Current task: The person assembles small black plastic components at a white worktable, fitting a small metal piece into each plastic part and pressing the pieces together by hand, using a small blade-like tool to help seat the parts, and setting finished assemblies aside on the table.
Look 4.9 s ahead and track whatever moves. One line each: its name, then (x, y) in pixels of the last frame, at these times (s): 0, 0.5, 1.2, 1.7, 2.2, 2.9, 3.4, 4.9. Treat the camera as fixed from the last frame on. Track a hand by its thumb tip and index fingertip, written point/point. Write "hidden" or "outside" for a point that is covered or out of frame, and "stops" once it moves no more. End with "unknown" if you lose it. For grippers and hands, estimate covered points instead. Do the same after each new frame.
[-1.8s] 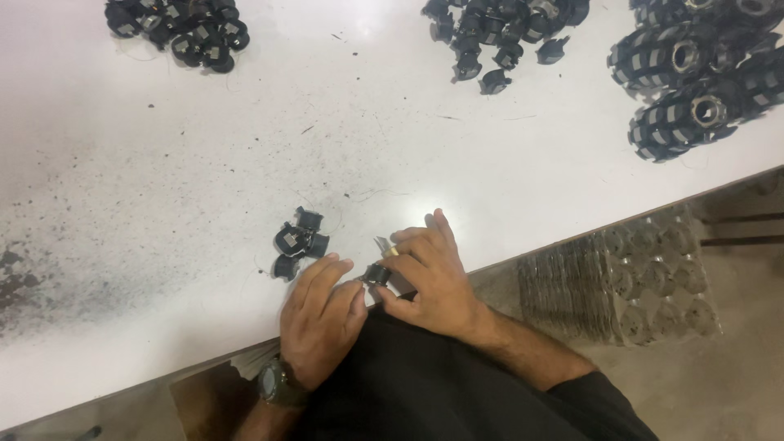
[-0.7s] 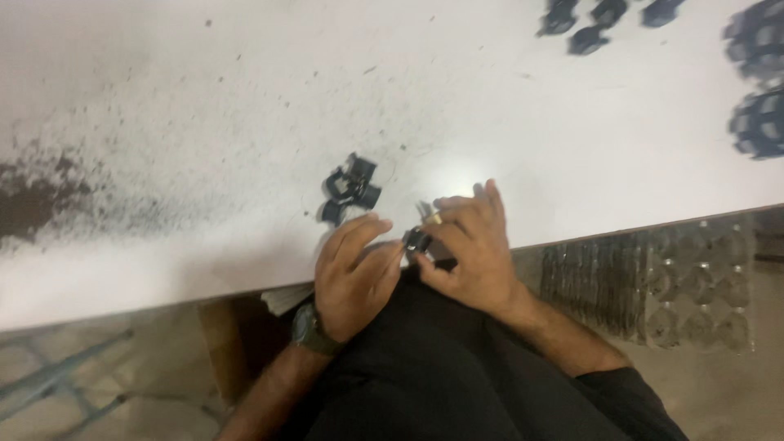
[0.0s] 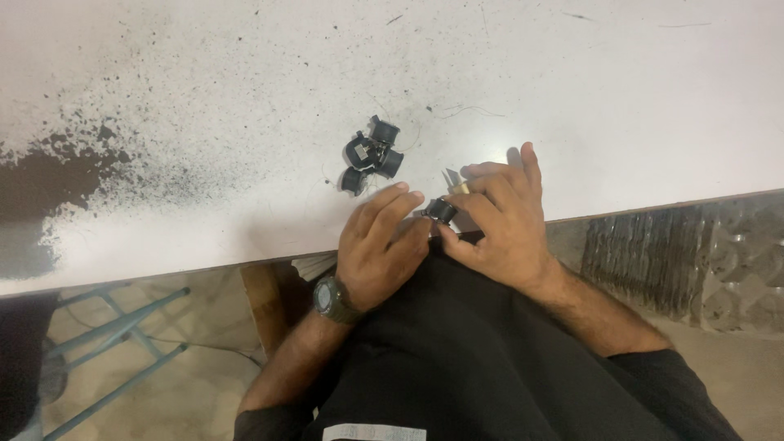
black plastic coil bobbin: (441, 211) (443, 213) (462, 217) (502, 153) (564, 75) stops
black plastic coil bobbin: (353, 181) (353, 181) (353, 181) (384, 203) (417, 225) (435, 205) (439, 208) (441, 209)
small blade tool with taped handle: (459, 187) (460, 190) (481, 250) (519, 183) (455, 198) (486, 225) (465, 189) (463, 240)
left hand: (423, 227)/(424, 218) (418, 225)/(414, 219) (447, 234)/(436, 229) (400, 207)/(378, 191) (410, 243)/(409, 208) (426, 222)/(426, 190) (417, 242)/(413, 224) (430, 232)/(427, 226)
right hand: (444, 227)/(451, 201) (448, 229)/(453, 202) (467, 240)/(475, 237) (508, 188)/(518, 179) (444, 252)/(443, 213) (464, 267)/(469, 235) (444, 232)/(455, 202) (453, 236)/(455, 228)

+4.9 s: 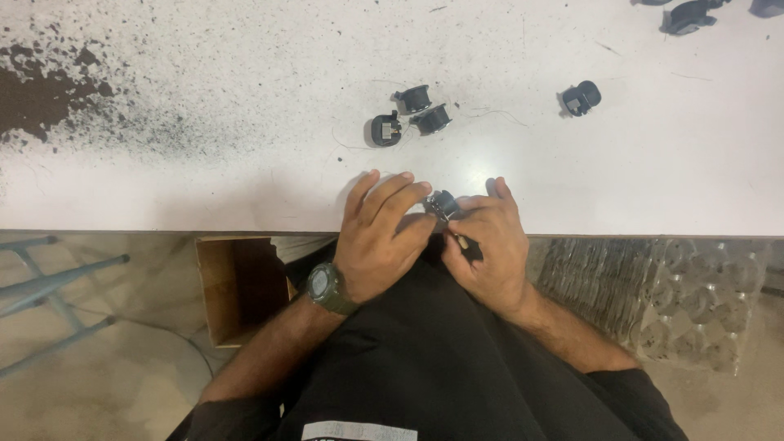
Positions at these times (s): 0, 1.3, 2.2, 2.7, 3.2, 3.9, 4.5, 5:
small blade tool with taped handle: (459, 239) hidden (460, 168) (465, 176) (462, 183) (463, 187) (457, 188) (467, 183)
left hand: (428, 226)/(428, 219) (414, 219)/(419, 209) (415, 211)/(418, 158) (402, 201)/(395, 160) (421, 212)/(427, 188) (418, 219)/(416, 210) (428, 207)/(425, 197) (425, 214)/(416, 210)
right hand: (448, 233)/(455, 226) (442, 239)/(439, 231) (435, 214)/(448, 178) (440, 214)/(455, 179) (438, 222)/(450, 188) (439, 222)/(449, 193) (434, 225)/(446, 195) (444, 222)/(451, 193)

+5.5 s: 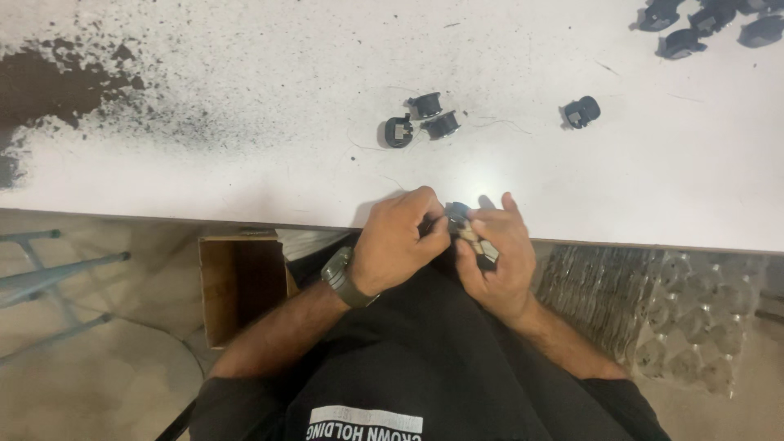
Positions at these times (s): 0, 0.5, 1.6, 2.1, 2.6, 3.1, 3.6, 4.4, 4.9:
black plastic coil bobbin: (457, 216) (460, 215) (565, 105) stops
black plastic coil bobbin: (398, 131) (398, 131) (435, 197) (448, 194) stops
small blade tool with taped handle: (472, 238) (476, 247) (462, 183) (473, 187) (472, 186) (465, 223) (469, 232) (465, 233) (461, 237)
left hand: (443, 221)/(431, 218) (447, 227)/(436, 223) (441, 213)/(429, 188) (445, 216)/(450, 203) (436, 217)/(429, 199) (435, 217)/(428, 201) (436, 216)/(436, 204) stops
right hand: (464, 238)/(475, 227) (463, 236)/(472, 233) (443, 227)/(450, 191) (445, 220)/(464, 196) (444, 218)/(464, 193) (459, 222)/(474, 211) (458, 223)/(467, 215) (456, 226)/(464, 220) (454, 229)/(459, 227)

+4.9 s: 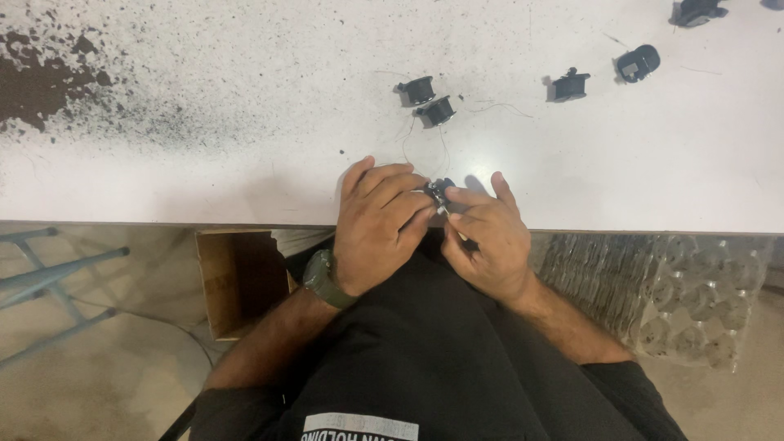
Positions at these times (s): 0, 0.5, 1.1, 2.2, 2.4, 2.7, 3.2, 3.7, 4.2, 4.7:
black plastic coil bobbin: (442, 192) (443, 193) (448, 197) (446, 202) (445, 202) (444, 202) (451, 205) (476, 182) (650, 90) (650, 90)
black plastic coil bobbin: (436, 111) (436, 111) (436, 111) (436, 111) (436, 111) (436, 111) (436, 111) (436, 111) (443, 146) (442, 180)
small blade tool with taped handle: (458, 230) (452, 214) (466, 180) (467, 184) (467, 183) (467, 183) (465, 236) (494, 225) (505, 171) (472, 165)
left hand: (428, 210)/(427, 201) (412, 199)/(409, 185) (418, 200)/(416, 196) (423, 207)/(417, 203) (421, 204)/(415, 200) (420, 207)/(412, 203) (434, 216)/(424, 213) (434, 197)/(429, 195) (435, 165)/(431, 139) (426, 206)/(423, 188)
right hand: (451, 222)/(456, 221) (460, 223)/(454, 219) (439, 216)/(452, 189) (444, 221)/(451, 190) (444, 222)/(453, 193) (446, 222)/(455, 192) (452, 228)/(464, 220) (485, 199)/(492, 192) (509, 200)/(489, 184) (446, 200)/(464, 177)

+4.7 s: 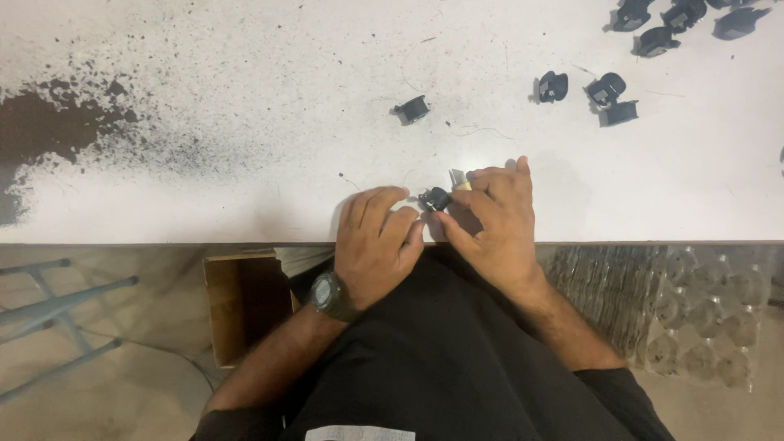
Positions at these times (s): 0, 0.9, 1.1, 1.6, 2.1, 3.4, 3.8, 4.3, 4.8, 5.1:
black plastic coil bobbin: (435, 200) (438, 209) (439, 211) (438, 210) (437, 209) (438, 213) stops
small blade tool with taped handle: (462, 185) (478, 228) (461, 244) (458, 246) (452, 244) (460, 196) (456, 199) (457, 198) (454, 247) (456, 248)
left hand: (420, 224)/(416, 207) (429, 227)/(423, 215) (426, 229)/(423, 217) (427, 230)/(430, 222) (426, 224)/(423, 218) (414, 221)/(413, 215) (423, 229)/(422, 222) (399, 228)/(395, 217) (418, 228)/(413, 215) (418, 233)/(416, 226)
right hand: (439, 219)/(455, 197) (466, 231)/(470, 219) (451, 236)/(457, 231) (448, 236)/(452, 230) (448, 243)/(453, 244) (443, 232)/(450, 206) (440, 236)/(445, 209) (442, 235)/(449, 208) (443, 239)/(448, 231) (444, 235)/(446, 229)

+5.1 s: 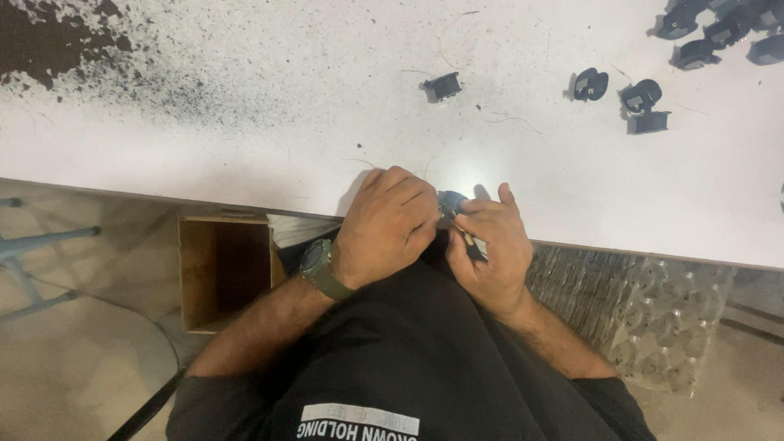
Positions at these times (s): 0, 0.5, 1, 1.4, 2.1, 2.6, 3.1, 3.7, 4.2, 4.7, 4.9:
black plastic coil bobbin: (451, 203) (523, 143) (597, 110) stops
black plastic coil bobbin: (443, 86) (443, 86) (450, 165) (449, 189) (439, 191) stops
small blade tool with taped handle: (468, 239) (570, 176) (498, 177) (475, 175) (474, 204) (458, 231) (456, 231) (454, 233) (466, 172) stops
left hand: (431, 219)/(431, 212) (424, 146)/(415, 109) (451, 182)/(448, 153) (433, 218)/(435, 196) (426, 206)/(423, 198) (423, 211)/(423, 206) (426, 205)/(424, 199) (418, 207)/(423, 200) (420, 198)/(419, 183) (421, 201)/(423, 188) (419, 198)/(418, 194)
right hand: (455, 224)/(461, 218) (558, 180)/(574, 172) (483, 206)/(480, 189) (443, 217)/(461, 181) (460, 216)/(464, 203) (446, 220)/(452, 211) (446, 221)/(453, 216) (446, 221)/(447, 215) (442, 207)/(453, 177) (441, 213)/(452, 184) (441, 214)/(452, 185)

